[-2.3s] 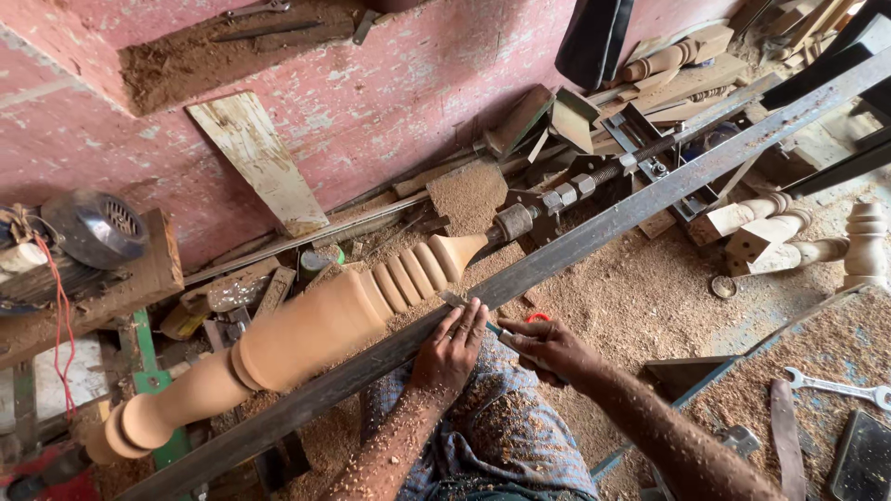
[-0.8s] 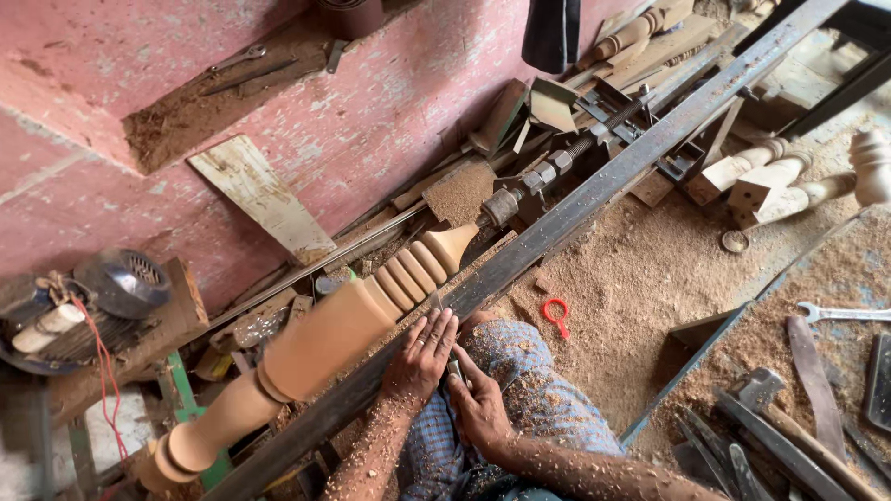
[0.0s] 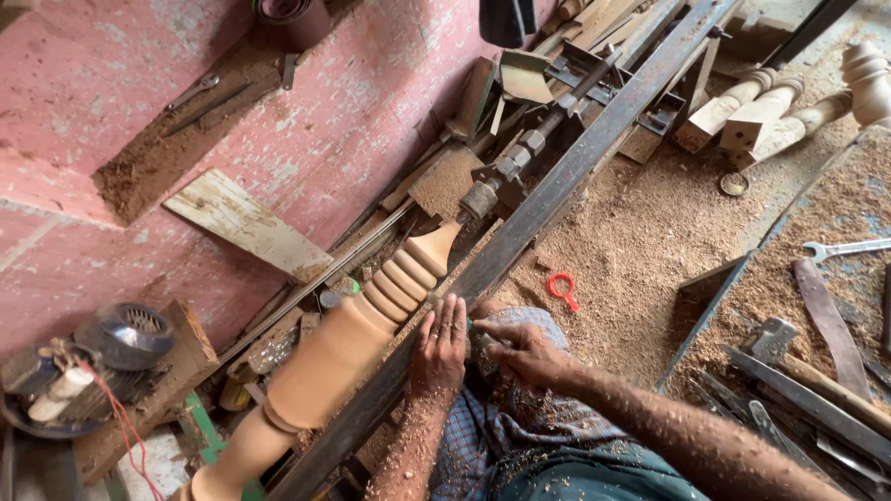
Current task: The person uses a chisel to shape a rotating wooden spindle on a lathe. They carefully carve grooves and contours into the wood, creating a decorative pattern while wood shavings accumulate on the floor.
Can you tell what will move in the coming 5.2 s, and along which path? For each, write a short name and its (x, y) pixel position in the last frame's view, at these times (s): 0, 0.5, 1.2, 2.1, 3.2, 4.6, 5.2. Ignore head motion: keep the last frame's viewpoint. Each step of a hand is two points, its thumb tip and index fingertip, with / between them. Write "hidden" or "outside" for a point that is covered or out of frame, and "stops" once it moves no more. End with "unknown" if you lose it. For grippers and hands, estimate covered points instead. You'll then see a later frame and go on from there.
metal wood-turning chisel: (475, 327) (481, 299) (492, 302) (458, 355) (460, 359) (477, 339) (483, 317)
left hand: (455, 325)/(456, 295) (453, 320)/(456, 285) (471, 305)/(471, 280) (450, 357)/(444, 328) (447, 346)/(446, 317) (451, 327)/(452, 302) (459, 313)/(459, 292)
right hand: (487, 344)/(473, 317) (498, 311)/(480, 297) (508, 310)/(493, 295) (457, 372)/(458, 338) (458, 372)/(456, 338) (490, 361)/(480, 330) (499, 332)/(483, 309)

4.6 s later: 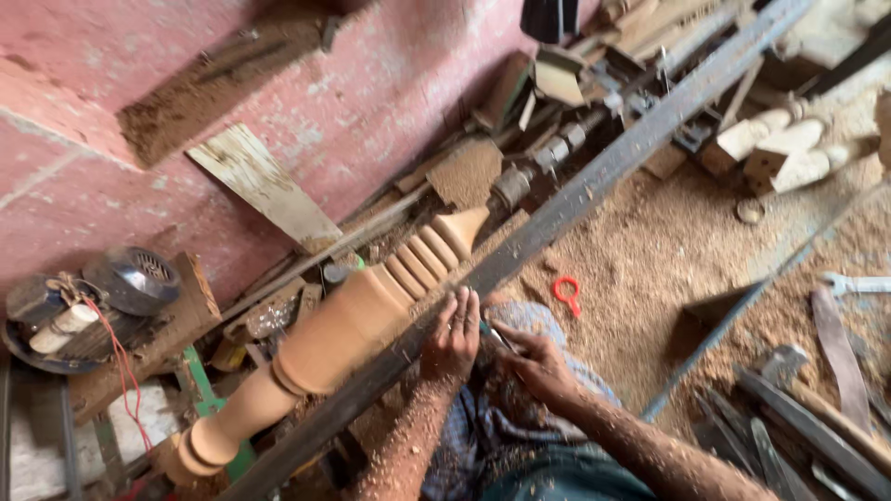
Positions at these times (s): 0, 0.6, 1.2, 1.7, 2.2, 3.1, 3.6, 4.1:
metal wood-turning chisel: (490, 330) (498, 309) (500, 296) (471, 353) (471, 353) (488, 309) (488, 301) (469, 342)
left hand: (465, 315)/(469, 291) (474, 303)/(476, 282) (474, 305)/(476, 277) (456, 347)/(460, 317) (455, 336)/(461, 306) (462, 316)/(470, 290) (462, 309)/(471, 283) (452, 332)/(458, 305)
right hand: (501, 353)/(493, 322) (514, 325)/(499, 301) (529, 302)/(507, 287) (480, 381)/(475, 337) (471, 366)/(467, 329) (505, 324)/(491, 305) (503, 316)/(490, 297) (470, 358)/(468, 323)

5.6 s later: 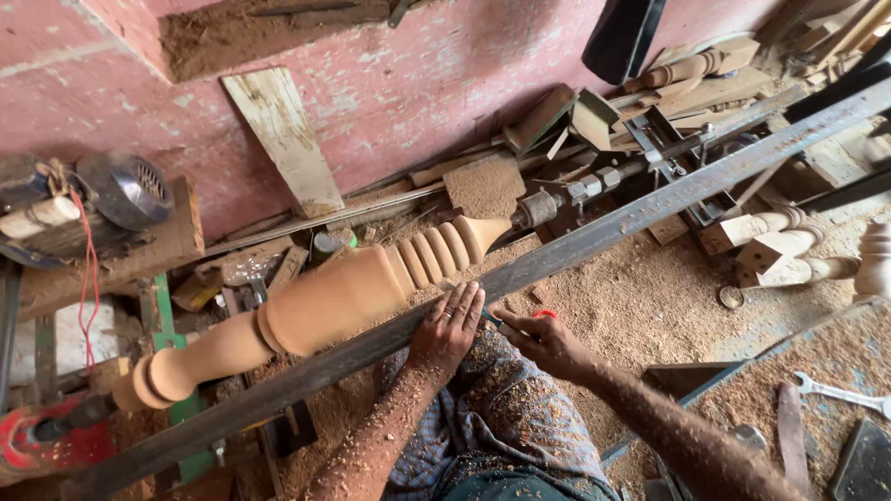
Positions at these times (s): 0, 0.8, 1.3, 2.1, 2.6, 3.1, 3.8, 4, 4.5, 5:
metal wood-turning chisel: (494, 320) (464, 351) (436, 351) (445, 348) (458, 335) (472, 324) (488, 311) (487, 307) (489, 299) (479, 345)
left hand: (464, 310)/(479, 287) (453, 330)/(463, 303) (420, 359)/(434, 330) (424, 350)/(436, 320) (433, 339)/(446, 309) (438, 333)/(455, 305) (445, 329)/(461, 299) (443, 327)/(462, 298) (444, 323)/(461, 295) (446, 339)/(466, 311)
right hand: (506, 335)/(495, 310) (459, 365)/(463, 336) (425, 373)/(440, 338) (437, 372)/(445, 336) (466, 363)/(463, 331) (488, 344)/(478, 319) (503, 324)/(487, 305) (504, 317)/(487, 302) (507, 307)/(487, 293) (489, 368)/(480, 324)

